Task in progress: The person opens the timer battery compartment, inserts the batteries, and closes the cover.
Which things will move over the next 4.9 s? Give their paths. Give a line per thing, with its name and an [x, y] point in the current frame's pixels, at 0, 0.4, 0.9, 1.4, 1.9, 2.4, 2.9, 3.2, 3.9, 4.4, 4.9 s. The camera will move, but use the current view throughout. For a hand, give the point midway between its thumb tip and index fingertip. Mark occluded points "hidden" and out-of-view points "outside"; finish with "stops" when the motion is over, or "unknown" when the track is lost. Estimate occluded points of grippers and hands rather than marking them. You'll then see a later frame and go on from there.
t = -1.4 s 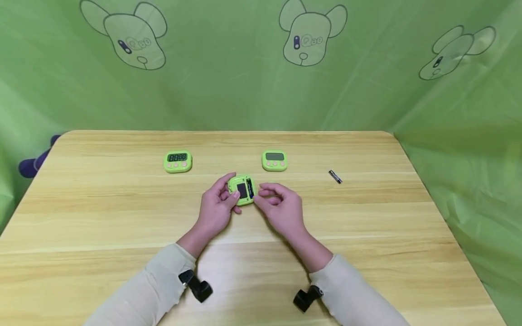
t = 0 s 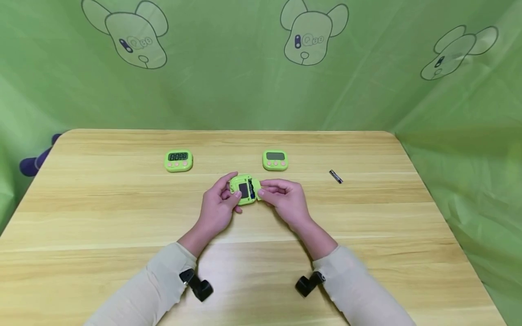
green digital timer: [243, 189] [243, 189] [242, 189] [242, 192] [238, 186] [241, 181] [235, 169] [232, 161] stops
green battery cover: [257, 188] [253, 188] [251, 188] [251, 191] [247, 184] hidden hidden hidden hidden hidden hidden
left hand: [253, 183] [253, 183] [252, 182] [253, 184] [245, 179] [244, 181] [239, 172] [235, 162] [232, 160] [240, 169] [274, 174]
right hand: [272, 188] [268, 188] [267, 185] [265, 186] [254, 191] [266, 179] [257, 169] [253, 162] [250, 156] [257, 172] [290, 179]

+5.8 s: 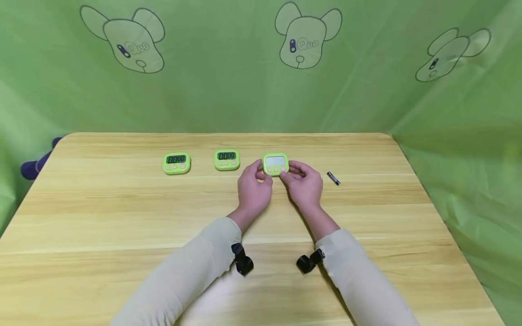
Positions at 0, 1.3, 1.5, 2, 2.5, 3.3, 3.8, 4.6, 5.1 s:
green digital timer: [276, 164] [265, 189] stops
green battery cover: hidden hidden hidden hidden hidden hidden [274, 188] [290, 186] [301, 187]
left hand: [277, 167] [274, 183] stops
right hand: [296, 167] [286, 187] [286, 188] [286, 188] [283, 186] [282, 186] [285, 184] [301, 182] [317, 179]

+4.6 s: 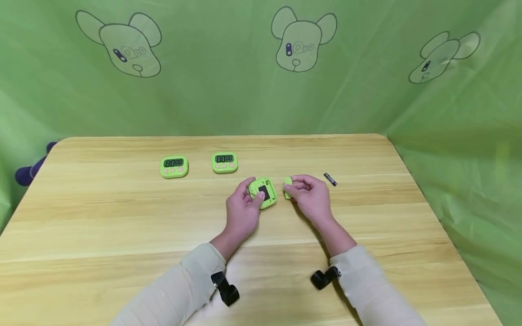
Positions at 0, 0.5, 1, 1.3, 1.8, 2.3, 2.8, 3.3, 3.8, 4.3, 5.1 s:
green battery cover: [288, 187] [299, 188] [297, 187] stops
black AAA battery: [330, 179] [330, 179] [332, 180] [328, 180] [307, 189] [282, 194] [274, 194] stops
right hand: [299, 183] [315, 180] [341, 177] [339, 178] [316, 190] [293, 196] [289, 198] [289, 195] [286, 193] [310, 187] [304, 189]

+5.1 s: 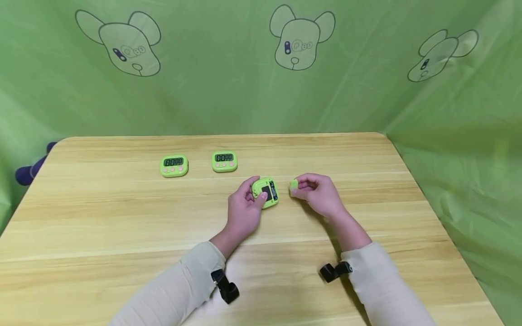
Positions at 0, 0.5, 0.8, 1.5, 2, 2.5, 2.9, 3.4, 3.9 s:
green digital timer: [265, 192] [266, 193] [266, 193] [265, 198] [263, 191] [269, 188] [268, 180] [270, 162] [266, 160]
green battery cover: [294, 186] [279, 189] [276, 191] [274, 196] [272, 189] hidden hidden hidden hidden
left hand: [276, 186] [276, 186] [276, 185] [276, 189] [273, 183] [271, 182] [271, 181] [273, 163] [269, 158]
right hand: [304, 188] [293, 186] [289, 186] [286, 193] [283, 193] [292, 185] [291, 175] [294, 158] [291, 156]

